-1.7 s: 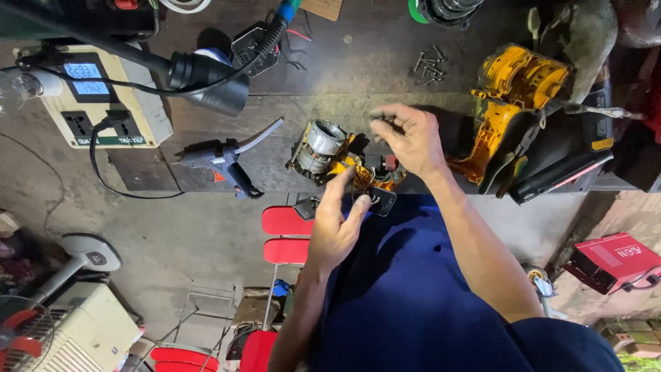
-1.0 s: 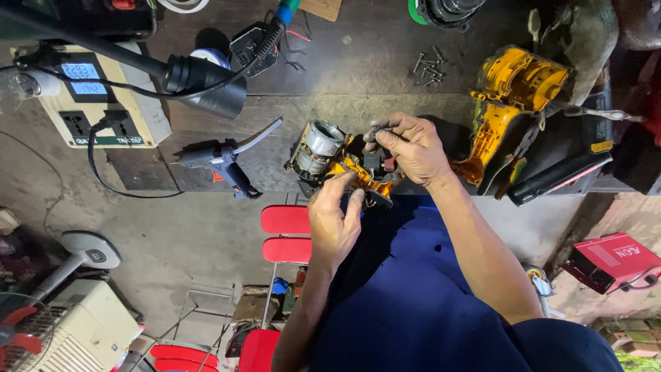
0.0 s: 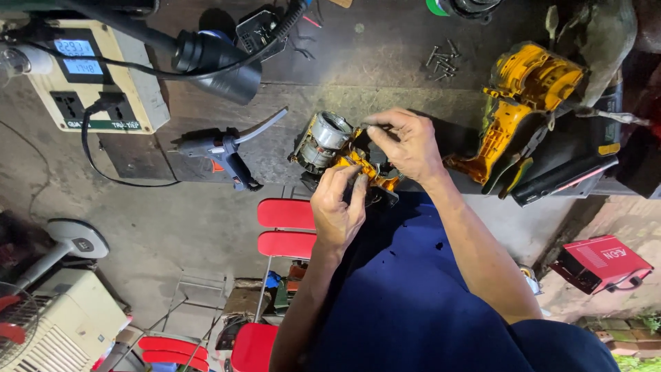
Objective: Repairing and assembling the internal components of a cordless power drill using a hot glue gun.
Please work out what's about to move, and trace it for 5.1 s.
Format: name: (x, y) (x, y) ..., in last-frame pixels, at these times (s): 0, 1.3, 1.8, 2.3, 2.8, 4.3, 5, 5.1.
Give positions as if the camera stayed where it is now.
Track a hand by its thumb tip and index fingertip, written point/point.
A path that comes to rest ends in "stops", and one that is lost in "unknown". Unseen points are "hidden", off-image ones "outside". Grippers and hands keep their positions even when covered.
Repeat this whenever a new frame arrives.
left hand: (365, 174)/(361, 168) (364, 176)/(357, 167) (356, 173)/(351, 160) (362, 165)/(367, 160) (356, 161)/(359, 155) (358, 165)/(349, 153) (356, 152)/(350, 149) (353, 152)/(349, 150)
right hand: (369, 129)/(366, 119) (368, 131)/(360, 127) (372, 132)/(367, 130) (369, 167)/(371, 159) (372, 142)/(365, 137) (361, 133)/(355, 128) stops

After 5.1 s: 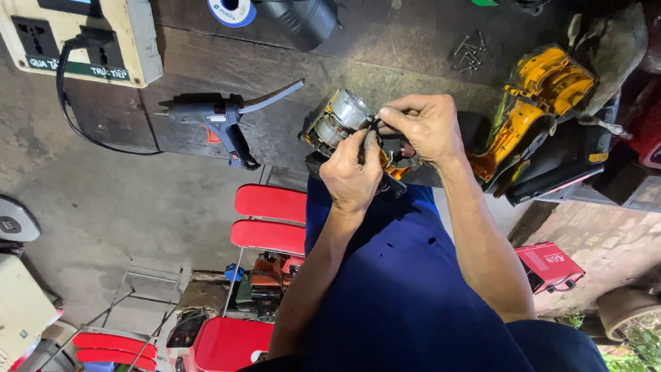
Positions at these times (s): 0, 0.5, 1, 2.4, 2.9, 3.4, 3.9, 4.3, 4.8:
open yellow drill body with motor and wiring: (349, 134) (349, 134) (348, 134) (359, 112) (368, 97) stops
left hand: (371, 133)/(367, 130) (368, 129)/(367, 130) (369, 129)/(368, 128) (377, 127)/(376, 121) (379, 122)/(383, 109) (379, 116)/(378, 112) (379, 111)/(374, 110) (380, 124)/(367, 116) (377, 109)/(371, 107)
right hand: (379, 115)/(380, 108) (382, 113)/(379, 106) (376, 119)/(381, 109) (395, 112)/(400, 104) (402, 105)/(409, 100) stops

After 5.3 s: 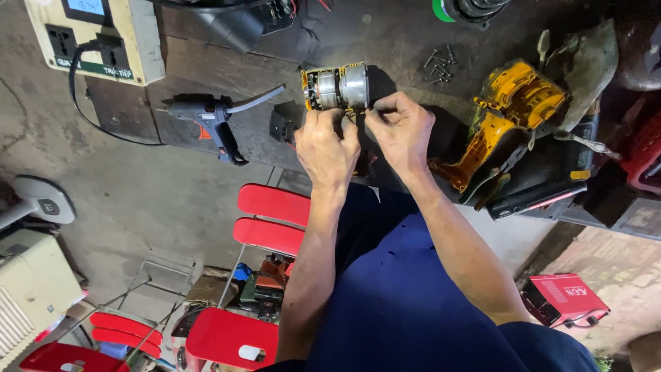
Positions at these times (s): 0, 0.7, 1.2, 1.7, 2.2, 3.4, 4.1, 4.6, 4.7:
left hand: (345, 120)/(341, 115) (337, 157)/(335, 136) (328, 149)/(331, 138) (347, 152)/(343, 153) (340, 146)/(336, 144) (334, 134)/(339, 125) (340, 115)/(304, 112) (338, 117)/(308, 100) (343, 115)/(308, 100)

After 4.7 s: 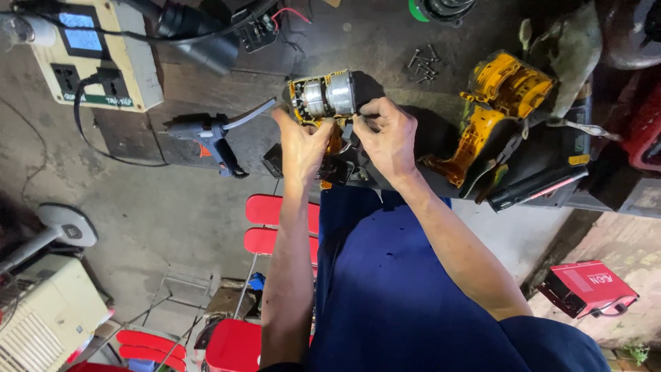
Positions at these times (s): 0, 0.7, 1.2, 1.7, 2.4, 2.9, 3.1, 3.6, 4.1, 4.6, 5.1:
open yellow drill body with motor and wiring: (326, 112) (332, 120) (339, 115) (317, 113) (327, 115) (325, 116) (323, 115) (351, 115) (324, 110) (326, 113) (338, 116)
metal tweezers: hidden hidden hidden (578, 189) (578, 189) (578, 189) (578, 189) (578, 189) (588, 186) (383, 132) (389, 129)
thin metal-handled brush: (584, 127) (584, 127) (584, 127) (597, 106) (566, 105) (589, 84) (583, 77) stops
dirty grey rag: (575, 50) (575, 50) (575, 50) (549, 47) (555, 58) stops
left hand: (331, 122)/(297, 111) (340, 125)/(293, 104) (354, 114)/(314, 96) (332, 117)/(294, 106) (340, 122)/(300, 100) (337, 122)/(302, 99) (335, 121)/(299, 100) (355, 117)/(322, 89) (323, 117)/(279, 96) (330, 120)/(296, 107) (339, 121)/(309, 110)
right hand: (359, 118)/(361, 110) (518, 168)/(512, 169) (559, 145)/(593, 132) (523, 90)/(524, 93) (596, 122)/(586, 119) (591, 90)/(588, 94) (593, 109)/(600, 105) (580, 195)/(589, 194) (530, 181)/(540, 181) (350, 124)/(357, 123) (359, 124)/(367, 119)

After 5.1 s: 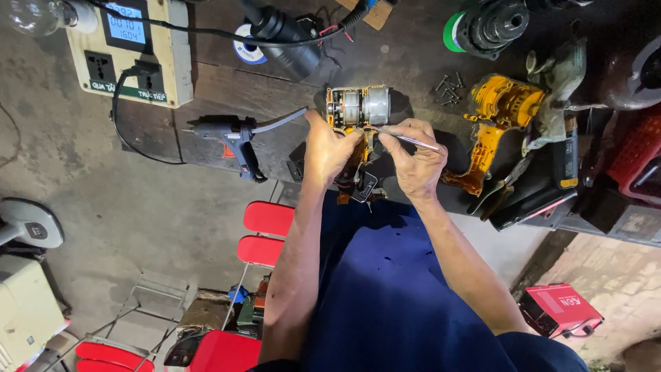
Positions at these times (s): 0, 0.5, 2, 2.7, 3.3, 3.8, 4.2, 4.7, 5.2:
metal tweezers: (410, 139) (409, 136) (397, 168) (394, 168) (393, 169) (397, 167) (443, 123) (428, 124) (427, 124)
right hand: (381, 133)/(390, 129) (379, 131)/(387, 127) (377, 144)/(378, 143) (382, 146)/(377, 142) (380, 143)/(376, 141) (380, 145)/(380, 144) (421, 118)/(419, 118) (395, 123)/(402, 119) (394, 125)/(401, 122)

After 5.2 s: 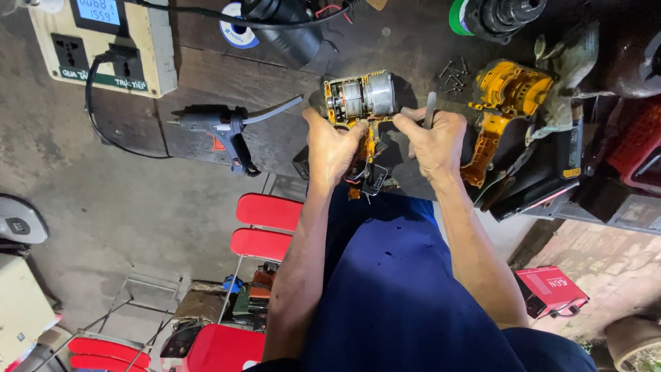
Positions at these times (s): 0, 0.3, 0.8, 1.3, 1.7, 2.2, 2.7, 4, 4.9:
left hand: (364, 122)/(327, 112) (363, 123)/(327, 113) (362, 123)/(327, 115) (363, 123)/(327, 115) (366, 125)/(328, 116) (365, 128)/(329, 123) (361, 141)/(342, 124) (402, 155)/(392, 119) (331, 188)/(327, 176)

